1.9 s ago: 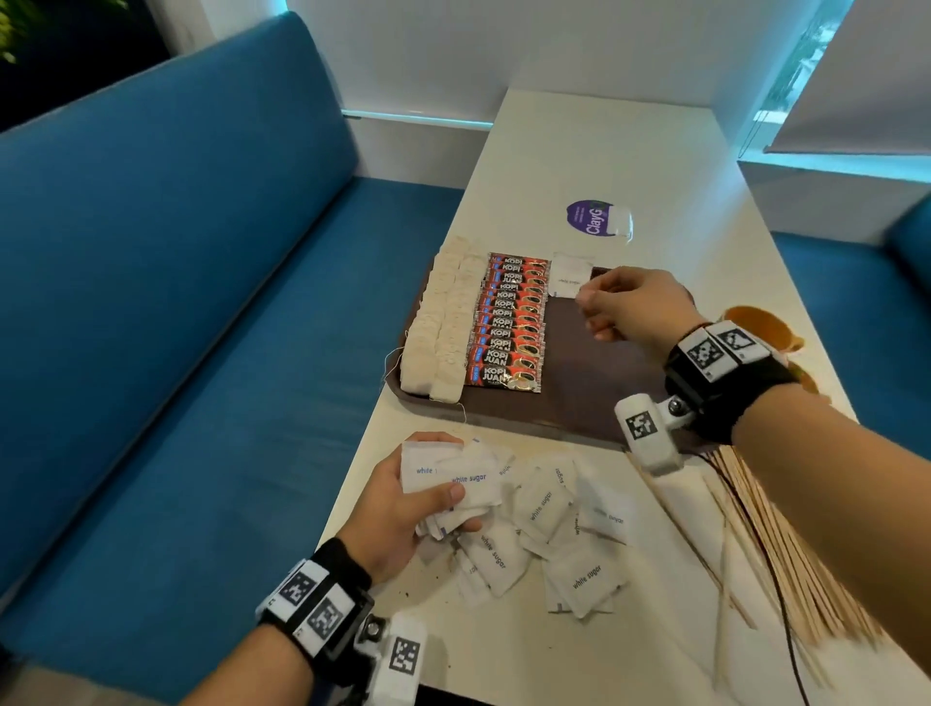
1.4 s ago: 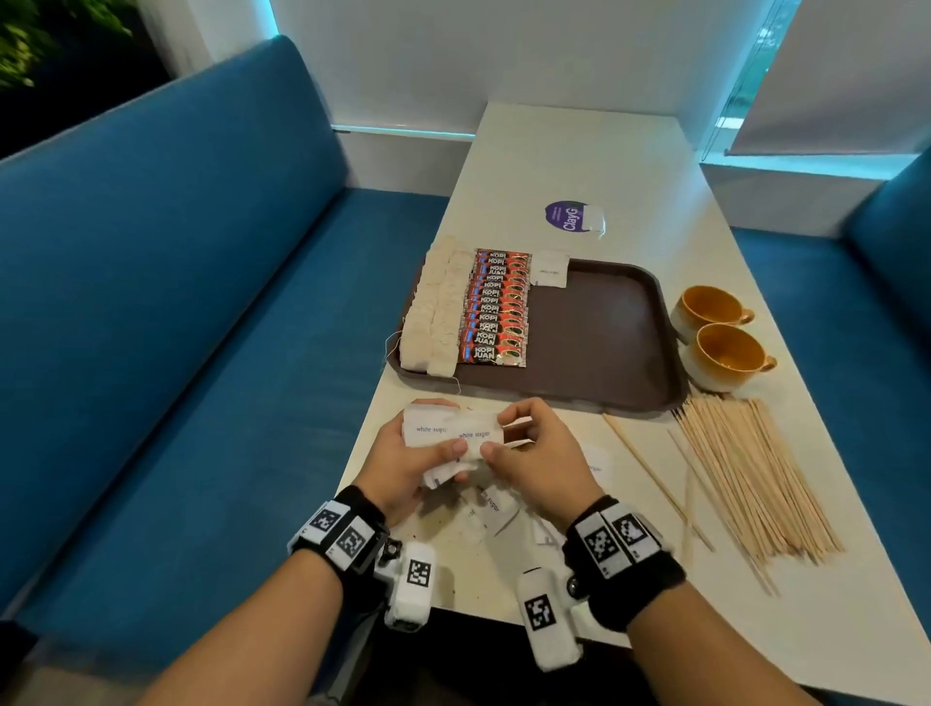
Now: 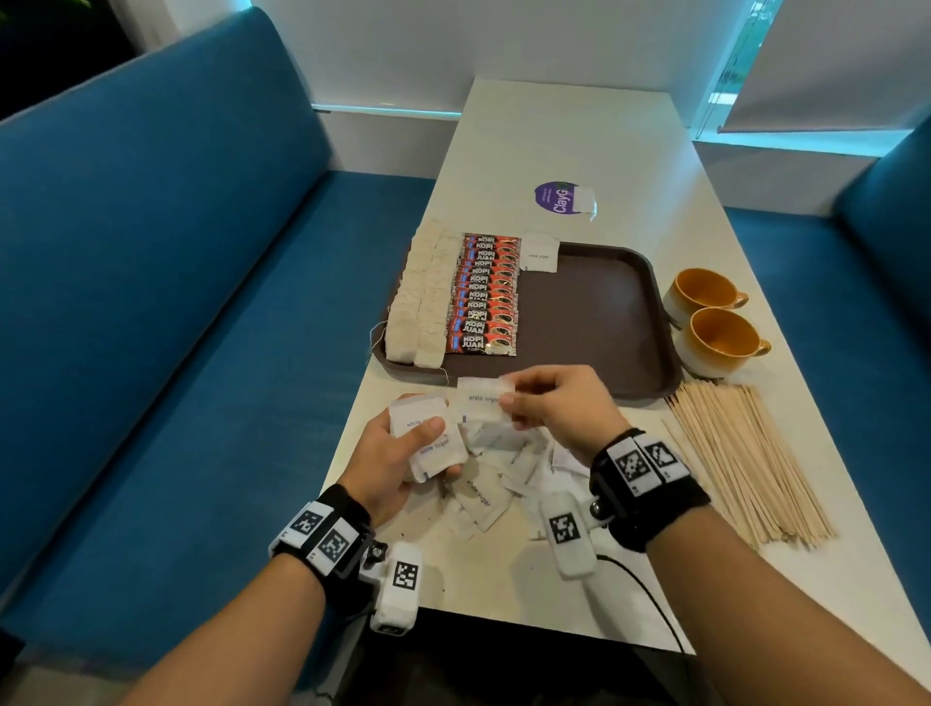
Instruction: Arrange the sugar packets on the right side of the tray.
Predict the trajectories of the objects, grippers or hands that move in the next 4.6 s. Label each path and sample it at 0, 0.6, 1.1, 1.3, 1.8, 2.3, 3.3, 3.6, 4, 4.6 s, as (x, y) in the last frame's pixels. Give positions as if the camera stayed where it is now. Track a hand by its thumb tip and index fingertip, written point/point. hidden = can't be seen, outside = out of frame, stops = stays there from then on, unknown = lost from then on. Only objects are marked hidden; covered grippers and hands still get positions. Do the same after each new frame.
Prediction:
white sugar packet: (484, 399) (542, 274) (540, 265) stops
left hand: (447, 418)/(443, 408) (446, 437)/(444, 406) (447, 437)/(443, 410) (444, 437)/(443, 408) (449, 434)/(443, 404) (461, 443)/(443, 409) (459, 451)/(448, 407) (455, 443)/(445, 407) (454, 428)/(446, 407) (443, 412)/(440, 403)
right hand: (503, 403)/(502, 390) (553, 275)/(558, 268) (551, 267)/(562, 258) (549, 261)/(567, 253) (521, 304)/(525, 299) (471, 427)/(491, 420) (498, 443)/(472, 427) (480, 447)/(474, 426) (481, 441)/(480, 407) (484, 437)/(479, 419)

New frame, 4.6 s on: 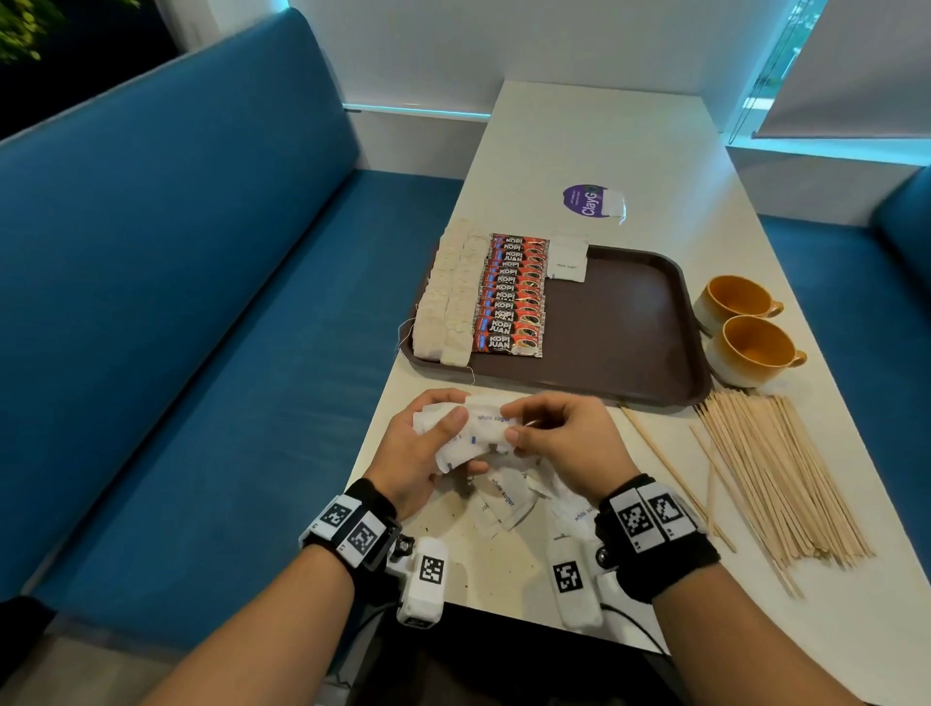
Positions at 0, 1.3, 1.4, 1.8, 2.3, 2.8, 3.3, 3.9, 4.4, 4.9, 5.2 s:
stack of white sugar packets: (452, 434) (450, 431) (450, 432) (456, 431) (480, 485) (481, 485) (477, 455) (440, 442) stops
white sugar packet: (492, 425) (565, 271) (566, 270) (566, 270) (566, 270) (566, 270) (566, 270) (566, 270) hidden hidden hidden
white sugar packet: hidden hidden hidden hidden (519, 483) (537, 476) (555, 453) (577, 294) (564, 278) stops
left hand: (470, 410)/(466, 400) (470, 438)/(462, 401) (471, 435)/(463, 400) (483, 439)/(469, 402) (493, 446)/(505, 445) (518, 496)/(508, 453) (513, 449)/(499, 421) (462, 444)/(449, 416) (458, 446)/(448, 420) (462, 443)/(447, 421) (451, 452)/(445, 412)
right hand: (509, 436)/(505, 418) (577, 270)/(579, 263) (581, 269)/(585, 263) (528, 403)/(524, 390) (535, 491)/(534, 463) (561, 501)/(559, 463) (571, 475)/(570, 446) (590, 312)/(592, 290) (577, 287)/(575, 274) (575, 283)/(578, 277) (570, 287)/(566, 280)

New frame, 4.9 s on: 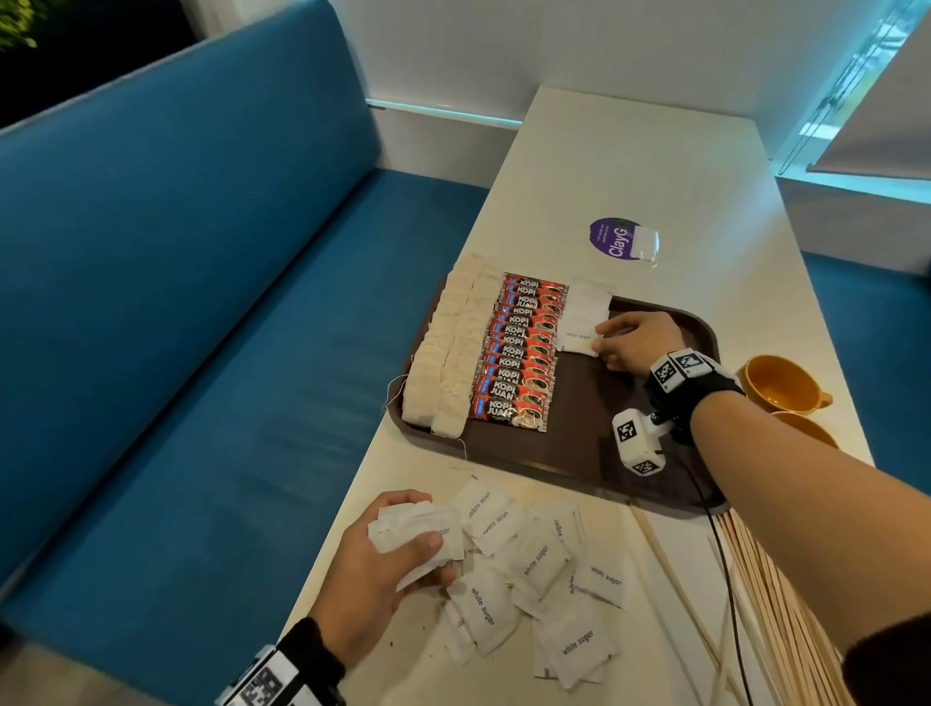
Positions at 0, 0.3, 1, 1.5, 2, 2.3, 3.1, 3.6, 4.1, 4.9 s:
stack of white sugar packets: (416, 536) (412, 536) (416, 549) (417, 555) (412, 562) (413, 561) (424, 497) (424, 498) (423, 496) (452, 627)
white sugar packet: hidden hidden (466, 536) (499, 521) (476, 574) (474, 576) (588, 347) stops
left hand: (441, 550)/(429, 508) (426, 563)/(428, 498) (450, 557)/(433, 512) (434, 563)/(433, 508) (444, 569)/(437, 525) (448, 565)/(437, 528) (446, 499)/(436, 464) (443, 501)/(437, 470) (451, 497)/(436, 469) (471, 574)/(486, 571)
right hand: (593, 344)/(597, 337) (585, 366)/(581, 358) (482, 561)/(491, 558) (520, 540)/(528, 544) (494, 587)/(491, 566) (489, 602)/(484, 558) (596, 370)/(601, 350) (585, 354)/(589, 343) (606, 356)/(607, 353) (522, 634)/(527, 614)

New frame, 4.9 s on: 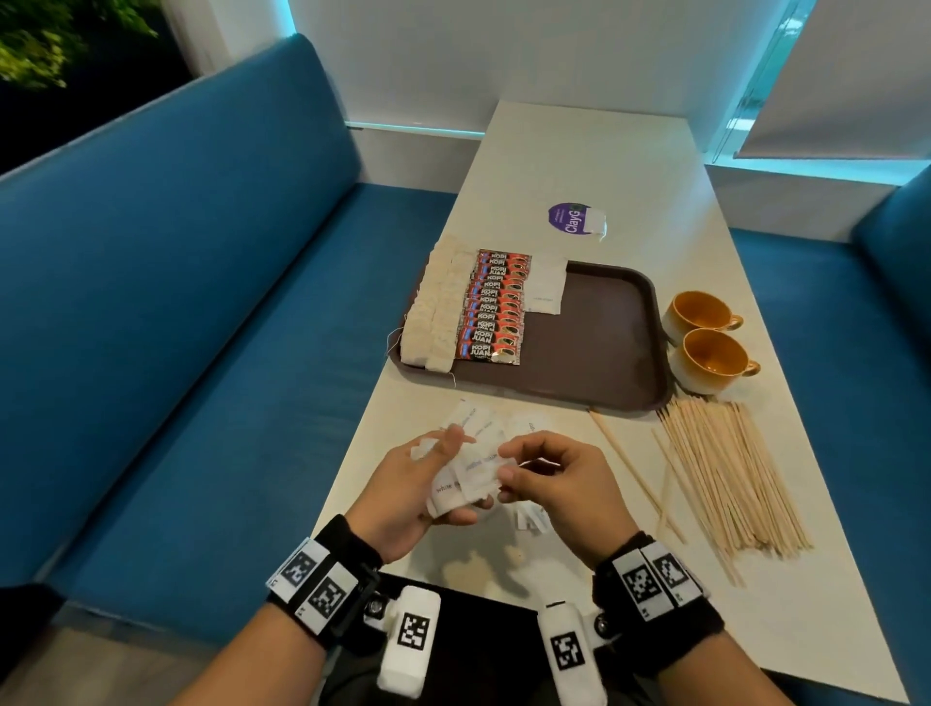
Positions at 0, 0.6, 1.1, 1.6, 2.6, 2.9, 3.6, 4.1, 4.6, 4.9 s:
stack of white sugar packets: (451, 475) (466, 501) (451, 474) (442, 484) (433, 462) (435, 461) (436, 458) (421, 468) (421, 472) (421, 460)
white sugar packet: (482, 464) (498, 479) (498, 469) (489, 484) (542, 299) (541, 308) stops
white sugar packet: hidden hidden hidden hidden hidden hidden hidden (465, 467) (445, 462) (464, 462)
left hand: (461, 428)/(474, 443) (472, 449)/(495, 461) (486, 483)/(471, 447) (474, 463)/(472, 456) (455, 470)/(445, 441) (457, 474)/(450, 444) (461, 467)/(444, 440) (446, 445)/(447, 445) (427, 440)/(446, 441) (449, 486)/(447, 442)
right hand: (503, 474)/(505, 460) (527, 487)/(515, 480) (518, 483)/(515, 455) (505, 500)/(502, 466) (553, 311)/(552, 299) (547, 317)/(549, 308) (491, 424)/(495, 406) (482, 476)/(486, 470) (441, 466)/(439, 472) (478, 468)/(460, 454)

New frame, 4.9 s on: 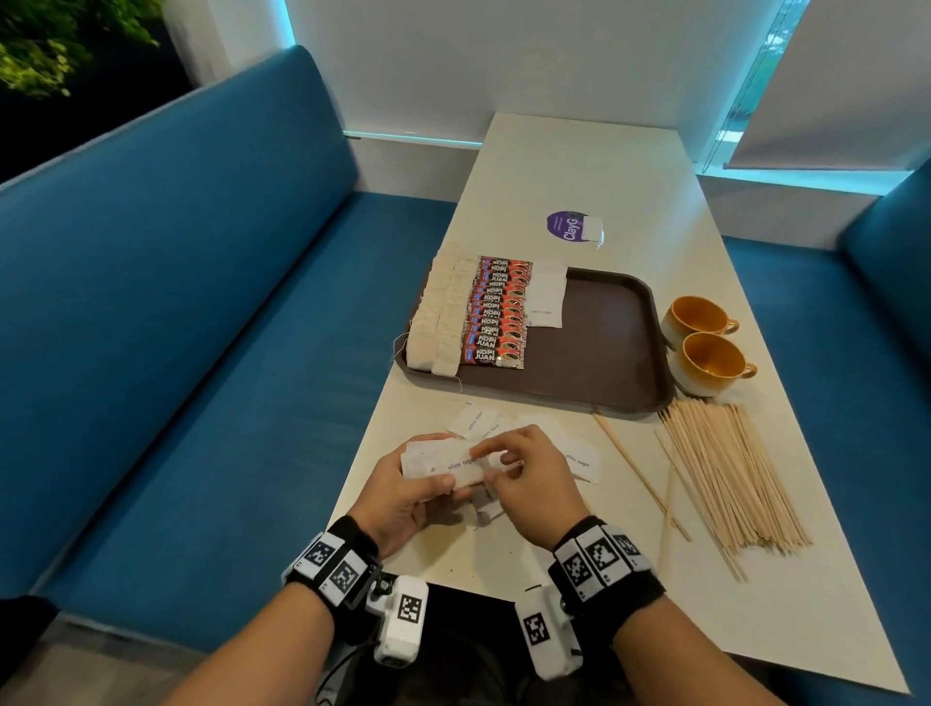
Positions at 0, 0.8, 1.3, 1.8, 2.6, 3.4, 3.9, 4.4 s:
white sugar packet: (474, 463) (480, 460) (512, 420) (547, 313) (542, 319) stops
left hand: (461, 487)/(456, 444) (463, 491)/(453, 448) (440, 475)/(448, 436) (453, 472)/(449, 439) (457, 471)/(447, 438) (433, 435)/(452, 440) (459, 472)/(452, 440) (464, 486)/(452, 443)
right hand: (488, 469)/(471, 455) (495, 472)/(496, 441) (523, 433)/(525, 416) (562, 324)/(563, 313) (557, 310)/(559, 312) (494, 455)/(493, 446) (500, 467)/(483, 462) (484, 471)/(483, 449)

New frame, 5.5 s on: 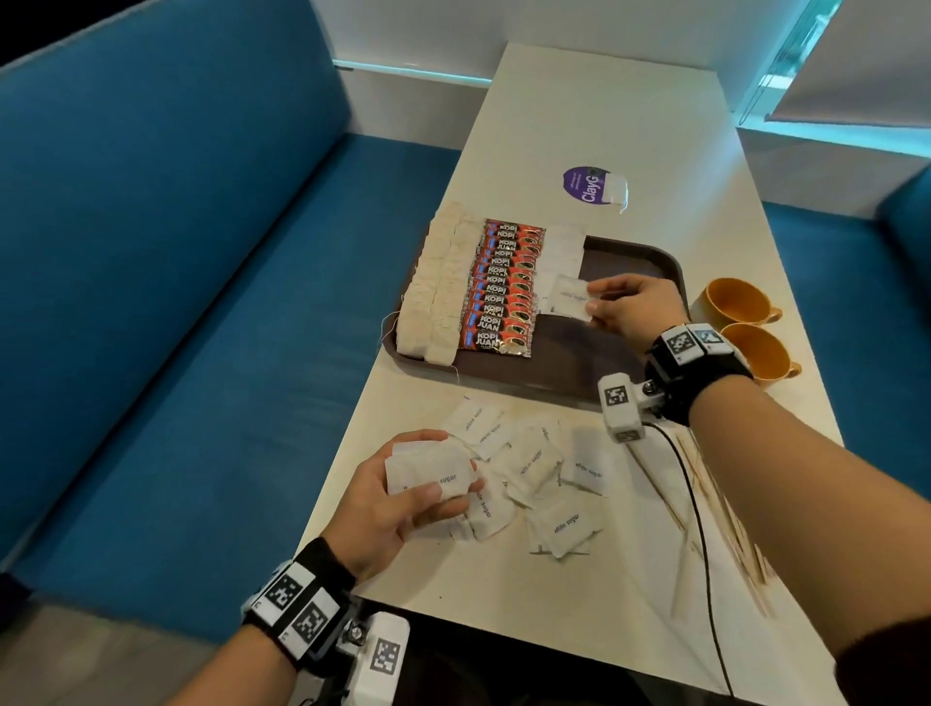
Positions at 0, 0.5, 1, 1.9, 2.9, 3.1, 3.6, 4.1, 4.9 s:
white sugar packet: (570, 298) (556, 310) (557, 313) (557, 313) (557, 313) (557, 313) (557, 313) hidden hidden
white sugar packet: hidden hidden hidden (467, 459) (467, 478) (469, 478) (570, 333) (556, 318) (556, 325)
left hand: (445, 491)/(445, 442) (447, 491)/(443, 441) (449, 488)/(443, 441) (441, 470)/(440, 438) (454, 497)/(445, 451) (454, 502)/(443, 450) (438, 488)/(442, 444) (446, 484)/(442, 441) (453, 484)/(442, 440)
right hand: (588, 310)/(587, 295) (567, 319)/(568, 309) (539, 360)/(537, 356) (480, 466)/(480, 468) (496, 484)/(490, 453) (494, 486)/(488, 454) (586, 351)/(588, 332) (566, 329)/(568, 315) (497, 417)/(498, 411)

